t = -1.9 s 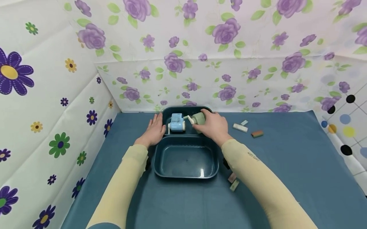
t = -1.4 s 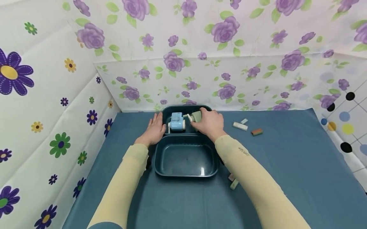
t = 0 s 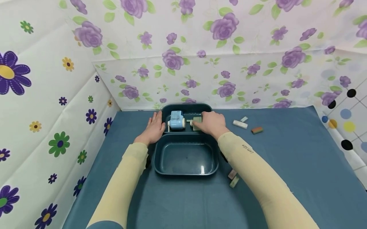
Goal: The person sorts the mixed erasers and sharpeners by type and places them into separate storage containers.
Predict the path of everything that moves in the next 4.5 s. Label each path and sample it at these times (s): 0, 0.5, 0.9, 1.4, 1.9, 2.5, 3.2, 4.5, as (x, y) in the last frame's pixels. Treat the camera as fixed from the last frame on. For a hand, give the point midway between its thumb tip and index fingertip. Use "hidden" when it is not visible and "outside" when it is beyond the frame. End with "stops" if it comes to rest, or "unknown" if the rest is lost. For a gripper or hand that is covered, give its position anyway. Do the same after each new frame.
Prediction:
right hand: (196, 119) (199, 118) (202, 118) (205, 121) (209, 125) (212, 127) (233, 133) (233, 143)

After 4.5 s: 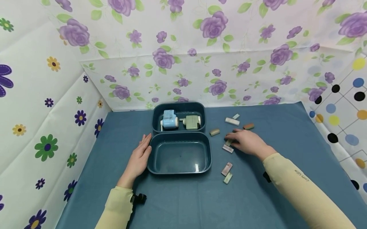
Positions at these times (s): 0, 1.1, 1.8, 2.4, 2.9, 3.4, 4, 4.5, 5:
olive gray-green eraser: (229, 142) (230, 141) (230, 141) (230, 141) (223, 135) (204, 136) (187, 142) (172, 147) (166, 145)
right hand: (225, 141) (228, 141) (230, 142) (229, 141) (219, 137) (202, 137) (185, 142) (168, 146) (162, 144)

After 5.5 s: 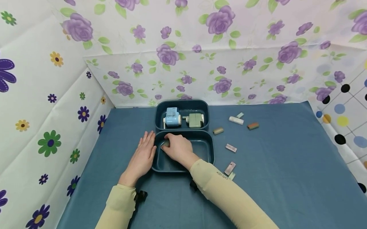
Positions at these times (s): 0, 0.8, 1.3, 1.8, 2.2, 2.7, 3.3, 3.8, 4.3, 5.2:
right hand: (163, 141) (166, 142) (170, 141) (182, 136) (196, 134) (211, 135) (225, 153) (226, 166) (226, 165) (228, 161)

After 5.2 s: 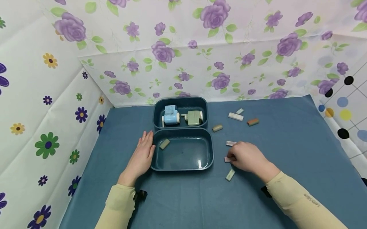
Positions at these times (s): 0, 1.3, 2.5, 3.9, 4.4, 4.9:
pink sleeved eraser: (229, 159) (228, 158) (228, 159) (225, 150) (220, 145) (211, 146)
right hand: (227, 159) (225, 159) (225, 159) (218, 147) (214, 142) (207, 144)

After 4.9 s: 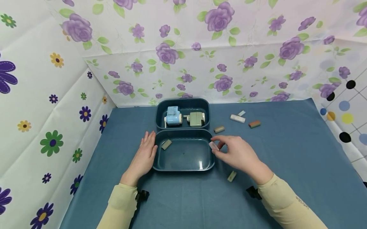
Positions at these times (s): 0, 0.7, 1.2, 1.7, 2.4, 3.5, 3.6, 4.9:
pink sleeved eraser: (214, 147) (203, 150) (191, 151) (181, 151) (167, 153) stops
right hand: (209, 145) (197, 148) (187, 149) (176, 148) (163, 149) (176, 146) (178, 145) (207, 149)

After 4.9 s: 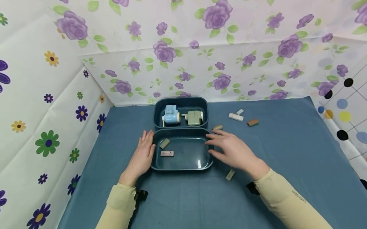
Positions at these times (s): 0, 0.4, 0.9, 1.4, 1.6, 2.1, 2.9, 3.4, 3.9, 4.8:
right hand: (205, 148) (214, 149) (223, 162) (223, 172) stops

